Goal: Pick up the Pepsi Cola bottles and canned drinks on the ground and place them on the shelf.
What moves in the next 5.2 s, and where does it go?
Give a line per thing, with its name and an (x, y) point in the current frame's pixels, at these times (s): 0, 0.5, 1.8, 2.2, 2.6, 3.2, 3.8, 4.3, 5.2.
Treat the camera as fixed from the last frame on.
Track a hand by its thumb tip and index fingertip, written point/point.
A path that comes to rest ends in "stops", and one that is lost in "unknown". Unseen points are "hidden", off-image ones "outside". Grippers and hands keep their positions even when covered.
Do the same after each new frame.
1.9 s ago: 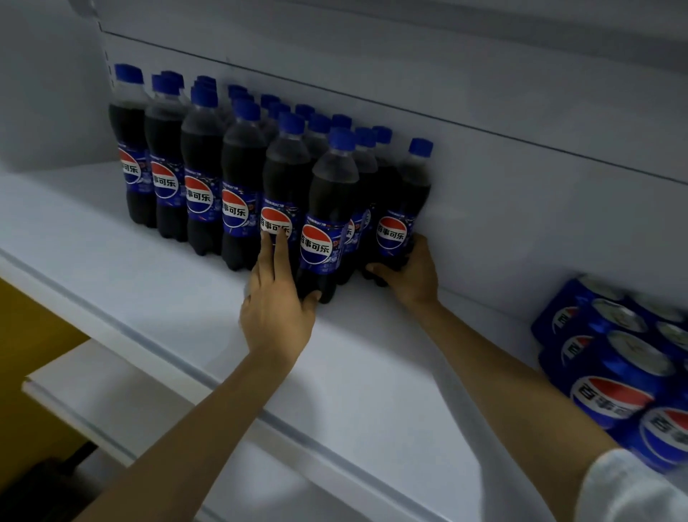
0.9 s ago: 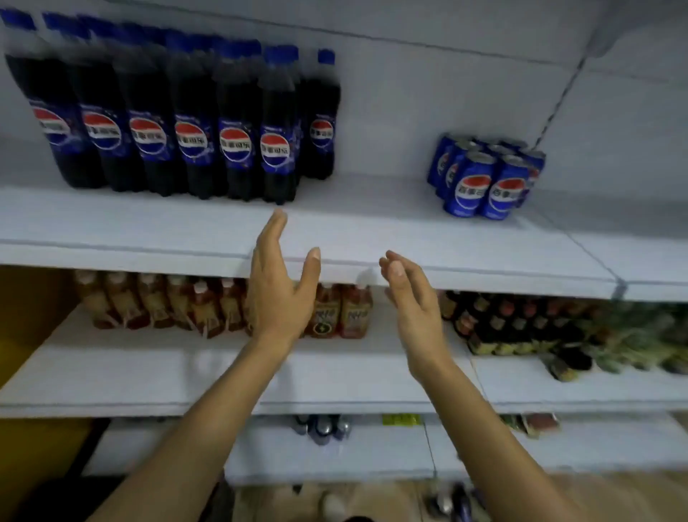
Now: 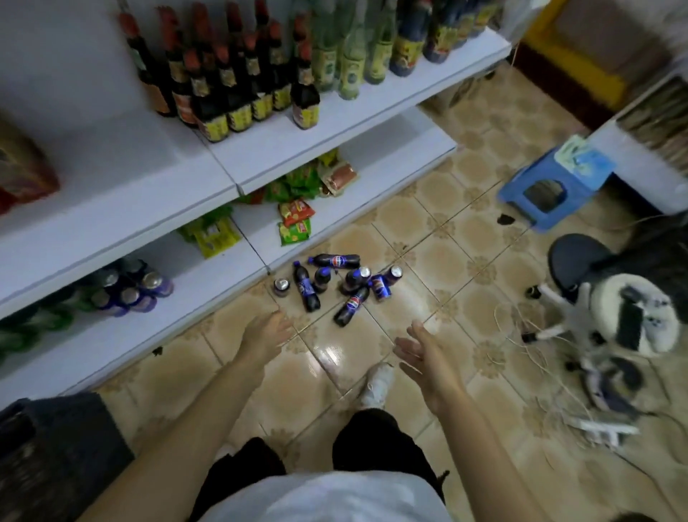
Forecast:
Pepsi bottle with blue cap: (350, 307) (350, 307) (393, 309) (437, 275) (404, 295) outside hidden hidden hidden
left hand: (284, 312)/(292, 316) (367, 325)/(360, 323) (383, 315)/(371, 318) (462, 298)/(422, 275) (431, 303)/(411, 291) outside unknown
right hand: (413, 323)/(403, 331) (414, 298)/(415, 302) (392, 294)/(398, 297) (426, 265)/(420, 263) (411, 222)/(361, 246) outside unknown

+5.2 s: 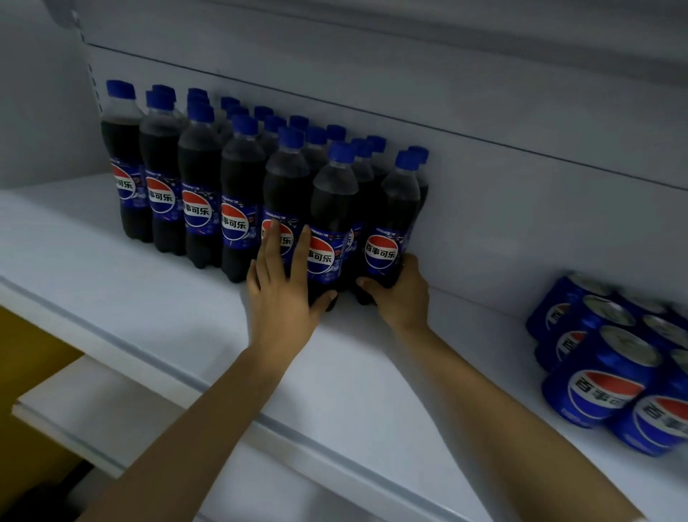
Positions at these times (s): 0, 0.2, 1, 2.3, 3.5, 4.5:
Pepsi bottle with blue cap: (388, 235) (387, 235) (402, 167) stops
left hand: (333, 292)/(301, 230) (332, 292)/(302, 231) outside/(317, 501) outside outside unknown
right hand: (358, 279)/(388, 256) (358, 278)/(390, 254) outside outside outside unknown

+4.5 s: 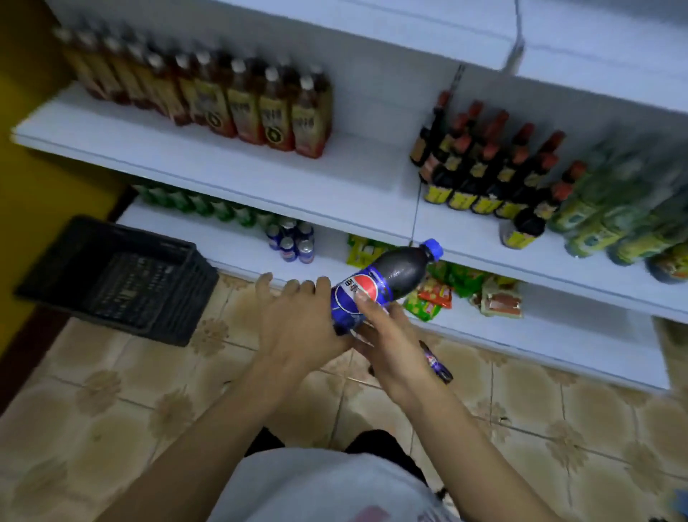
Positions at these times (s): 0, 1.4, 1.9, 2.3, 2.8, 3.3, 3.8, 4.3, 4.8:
Pepsi bottle with blue cap: (378, 285) outside outside outside outside outside stops
left hand: (354, 332)/(322, 302) outside outside outside outside outside (252, 107)/(269, 84) (426, 287)/(440, 275) (408, 355)/(414, 342)
right hand: (358, 297)/(359, 289) outside outside outside outside outside (298, 124)/(361, 136) (524, 363)/(519, 367) (438, 369)/(441, 378)

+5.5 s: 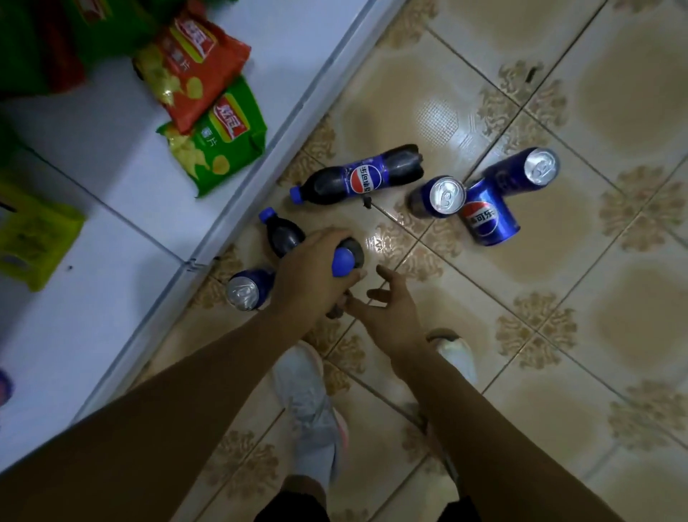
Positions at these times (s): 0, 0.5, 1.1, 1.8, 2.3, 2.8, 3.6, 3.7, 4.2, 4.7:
Pepsi bottle with blue cap: (345, 257) (497, 324) hidden hidden hidden hidden hidden hidden hidden hidden
left hand: (360, 271)/(347, 231) outside/(506, 273) unknown
right hand: (341, 293)/(378, 264) (448, 412)/(482, 302) unknown

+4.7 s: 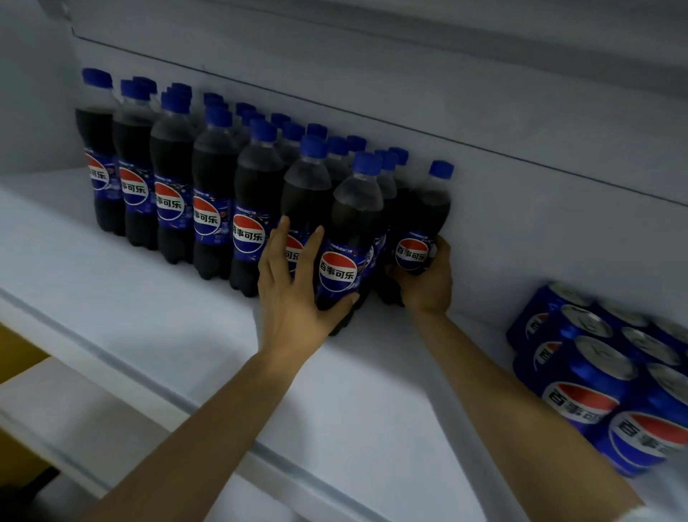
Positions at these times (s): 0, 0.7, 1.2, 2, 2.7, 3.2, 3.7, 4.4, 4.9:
Pepsi bottle with blue cap: (417, 237) (419, 236) (393, 260) hidden hidden hidden hidden hidden hidden
left hand: (355, 287)/(315, 228) (356, 290)/(309, 230) (361, 372)/(296, 288) outside outside outside outside unknown
right hand: (384, 264)/(426, 234) (382, 282)/(437, 255) (391, 483)/(445, 436) unknown

